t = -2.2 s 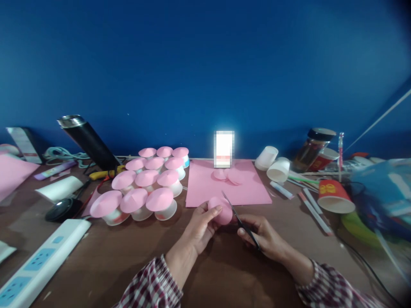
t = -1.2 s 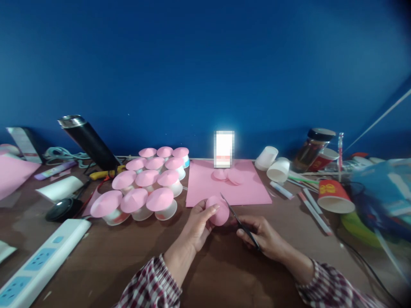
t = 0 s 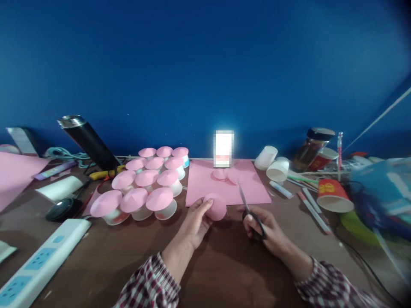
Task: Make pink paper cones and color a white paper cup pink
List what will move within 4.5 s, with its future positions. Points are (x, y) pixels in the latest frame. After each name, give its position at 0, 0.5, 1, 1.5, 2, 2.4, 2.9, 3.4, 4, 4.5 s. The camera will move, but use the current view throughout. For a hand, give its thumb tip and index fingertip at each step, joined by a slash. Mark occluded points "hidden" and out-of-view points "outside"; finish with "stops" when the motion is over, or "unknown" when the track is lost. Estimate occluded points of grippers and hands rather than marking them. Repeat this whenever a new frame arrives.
black-handled scissors: (247, 210) (257, 203) (256, 201) (246, 204) (258, 202) (245, 212) (244, 213) (242, 212) (244, 212) (251, 207)
pink paper cone: (215, 207) (217, 196) (230, 172) (225, 176) stops
left hand: (213, 199)/(213, 199) (215, 194)/(211, 192) (230, 173)/(224, 166) (232, 202)/(231, 198) (243, 241)/(251, 232) (223, 217)/(228, 212) (230, 216)/(231, 214) (228, 216)/(228, 217) (231, 218)/(230, 217) (233, 222)/(232, 225)
right hand: (247, 216)/(238, 212) (246, 205)/(247, 195) (246, 205)/(247, 195) (241, 214)/(244, 198) (249, 203)/(255, 196) (240, 217)/(240, 203) (238, 220)/(239, 207) (237, 221)/(237, 207) (237, 221)/(239, 208) (241, 211)/(244, 203)

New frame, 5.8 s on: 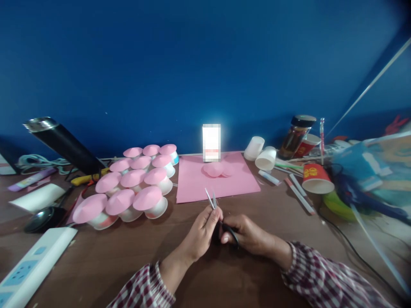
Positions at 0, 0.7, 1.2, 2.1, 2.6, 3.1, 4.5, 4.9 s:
black-handled scissors: (218, 216) (208, 222) (210, 223) (213, 225) (214, 229) (213, 227) (211, 218) (212, 217)
left hand: (219, 211)/(221, 222) (220, 210)/(211, 219) (226, 219)/(222, 224) (232, 227)/(227, 231) (235, 235)/(230, 239) (232, 229)/(227, 233) (222, 210)/(218, 222) (222, 212)/(218, 224)
right hand: (221, 241)/(225, 242) (229, 208)/(227, 221) (244, 190)/(247, 209) (239, 193)/(245, 212) (234, 199)/(240, 217) (235, 196)/(241, 213) (224, 215)/(218, 212) (224, 215)/(220, 213)

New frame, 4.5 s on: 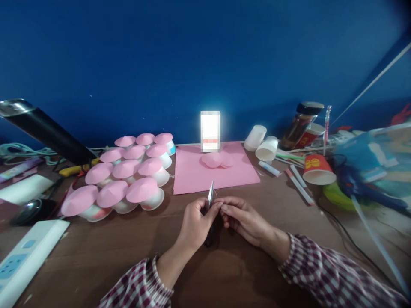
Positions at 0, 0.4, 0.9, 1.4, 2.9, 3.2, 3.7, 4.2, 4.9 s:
black-handled scissors: (209, 210) (210, 210) (200, 206) (199, 208) (251, 186) (258, 188) stops
stack of white paper cups: (267, 149) (267, 149) (267, 149) (267, 149) (267, 149) (267, 149) (268, 147) (278, 136) (212, 208)
left hand: (221, 203)/(216, 214) (221, 204)/(216, 216) (212, 196)/(212, 204) (200, 191)/(205, 188) (206, 195)/(213, 195) (207, 195)/(213, 194) (208, 196)/(214, 196) (209, 196)/(215, 195) (220, 215)/(213, 195)
right hand: (222, 208)/(216, 204) (222, 207)/(218, 205) (217, 215)/(214, 198) (211, 220)/(205, 209) (261, 192)/(263, 192) (273, 169)/(277, 168) (269, 155)/(275, 148) (288, 142)/(285, 131) (218, 212)/(213, 191)

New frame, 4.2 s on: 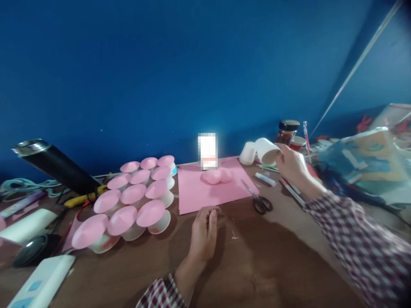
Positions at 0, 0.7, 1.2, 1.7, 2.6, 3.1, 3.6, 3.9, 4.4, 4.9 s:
black-handled scissors: (257, 199) (257, 199) (256, 193) (268, 193) stops
stack of white paper cups: (267, 151) (219, 223) (207, 212) (205, 206) (185, 204) (187, 207) (197, 205) (220, 211) (232, 201) (229, 202)
left hand: (214, 212)/(220, 211) (227, 228)/(218, 210) (217, 213)/(205, 204) (195, 207)/(207, 199) (186, 206)/(178, 196) (193, 209)/(182, 199) (204, 209)/(193, 199) (228, 225)/(211, 201) (215, 212)/(207, 203) (223, 215)/(223, 210)
right hand: (277, 155)/(272, 146) (225, 227)/(218, 206) (257, 201)/(247, 198) (223, 222)/(218, 201) (245, 232)/(255, 239) (215, 259)/(207, 219) (329, 258)/(320, 244) (245, 241)/(242, 202) (235, 200)/(230, 189) (232, 205)/(227, 197)

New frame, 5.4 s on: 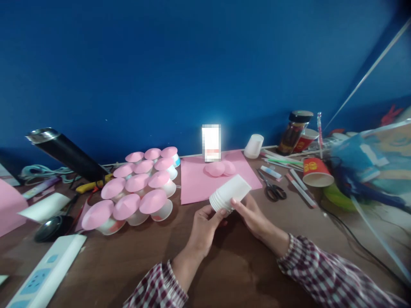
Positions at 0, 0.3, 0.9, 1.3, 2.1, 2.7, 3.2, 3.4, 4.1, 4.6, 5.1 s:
stack of white paper cups: (230, 194) (228, 195) (220, 206) (217, 203) (222, 217) (224, 210) (238, 183) (247, 176) (251, 169) (252, 162) (252, 162)
single white paper cup: hidden hidden hidden hidden (209, 208) (200, 208) (207, 208) (217, 213) (218, 212) (212, 206) (214, 207)
left hand: (226, 209)/(227, 205) (228, 211)/(229, 208) (213, 204)/(218, 196) (209, 202)/(216, 197) (214, 208)/(210, 194) (208, 206)/(198, 193) (214, 208)/(198, 192) (225, 211)/(212, 199) (226, 211)/(214, 199) (219, 207)/(202, 191) (219, 209)/(211, 194)
right hand: (233, 197)/(229, 187) (228, 204)/(225, 195) (227, 214)/(218, 204) (223, 217)/(217, 203) (223, 231)/(213, 202) (224, 224)/(219, 199) (238, 196)/(241, 180) (243, 189)/(247, 171) (249, 177)/(258, 167) (241, 192)/(243, 171) (226, 216)/(218, 197)

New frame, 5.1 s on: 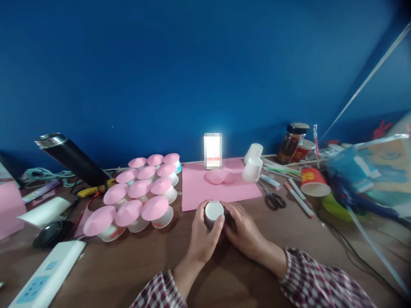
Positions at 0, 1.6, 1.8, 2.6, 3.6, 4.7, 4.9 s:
single white paper cup: (215, 215) (223, 224) (223, 225) (223, 225) (220, 206) (221, 213) (214, 211)
left hand: (220, 217)/(212, 201) (228, 230)/(218, 204) unknown
right hand: (227, 224)/(219, 204) (230, 214)/(227, 214) (228, 215)/(224, 215) (227, 214)/(222, 212) (228, 215)/(226, 201) (227, 227)/(219, 222) (228, 227)/(218, 218)

